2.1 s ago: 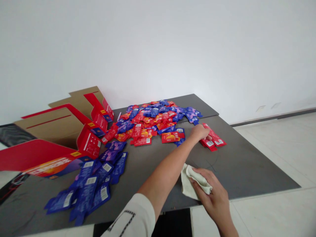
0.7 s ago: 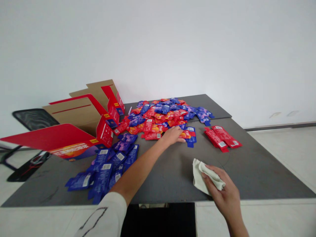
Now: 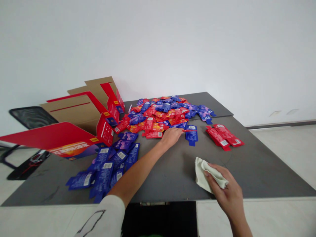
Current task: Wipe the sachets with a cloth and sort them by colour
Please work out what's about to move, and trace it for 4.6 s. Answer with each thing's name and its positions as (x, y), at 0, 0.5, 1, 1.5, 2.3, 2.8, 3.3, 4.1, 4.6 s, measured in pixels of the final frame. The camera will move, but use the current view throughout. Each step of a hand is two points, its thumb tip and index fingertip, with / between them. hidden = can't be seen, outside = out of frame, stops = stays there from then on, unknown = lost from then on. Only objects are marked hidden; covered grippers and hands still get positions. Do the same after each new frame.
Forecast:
white cloth: (206, 174) (209, 174) (209, 175) (192, 163) (154, 177) (160, 158) (164, 148) (170, 147) (199, 169)
red sachet: (186, 130) (178, 170) (161, 175) (160, 174) (160, 159) (158, 177) (158, 174) (157, 173) (162, 175)
left hand: (183, 133)/(184, 131) (180, 162)/(177, 170) (161, 174)/(158, 160) (165, 207)/(169, 193) (163, 202)/(166, 194) (163, 204)/(166, 196) (162, 204)/(166, 196) (164, 198)/(164, 191) (169, 164)/(165, 153)
right hand: (208, 175)/(209, 166) (207, 175)/(209, 166) (207, 173)/(209, 165) (189, 163)/(192, 154) (161, 174)/(154, 165) (164, 162)/(157, 153) (168, 152)/(162, 145) (173, 150)/(170, 140) (198, 169)/(201, 161)

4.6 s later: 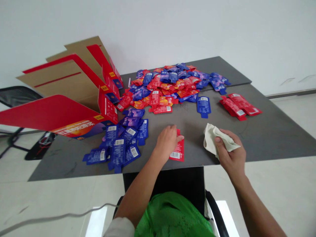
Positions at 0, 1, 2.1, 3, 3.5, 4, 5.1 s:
white cloth: (216, 140) (205, 133) (198, 137) (173, 142) (173, 150) (172, 153) (173, 153)
red sachet: (178, 147) (185, 144) (176, 143) (174, 153) (177, 135) stops
left hand: (182, 137)/(176, 127) (182, 175)/(184, 160) (175, 173)/(181, 165) (176, 170)/(181, 165) stops
right hand: (215, 139)/(218, 132) (204, 136)/(205, 125) (195, 136)/(193, 128) (178, 144)/(170, 138) (177, 151)/(169, 145) (178, 153)/(169, 146) (180, 153)/(170, 146)

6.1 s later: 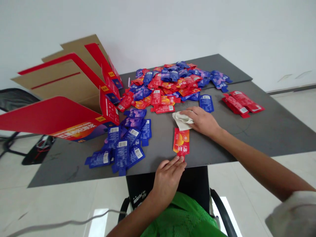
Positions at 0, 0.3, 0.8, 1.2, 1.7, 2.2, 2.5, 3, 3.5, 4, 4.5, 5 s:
white cloth: (182, 120) (215, 131) (232, 142) (231, 142) (226, 148) (228, 150) (227, 149) (225, 147) stops
red sachet: (181, 141) (183, 138) (187, 138) (184, 143) (270, 96) (249, 100) (247, 99) (254, 99) stops
red sachet: (164, 109) (164, 109) (164, 109) (164, 109) (164, 109) (164, 109) (164, 109) (164, 109) (164, 109) (168, 108) (167, 108) (179, 99)
left hand: (184, 169)/(187, 165) (191, 153)/(187, 146) (188, 146)/(180, 142) (179, 137)/(177, 144) (245, 93)/(242, 104) (255, 96)/(246, 97) (246, 103)/(238, 104) (240, 98)/(234, 108) (192, 99)/(188, 96) (174, 104)/(172, 97) (176, 106)/(173, 101) (182, 86)/(176, 92)
right hand: (187, 123)/(181, 115) (215, 134)/(216, 123) (231, 142)/(234, 133) (231, 143)/(234, 134) (228, 147)/(228, 139) stops

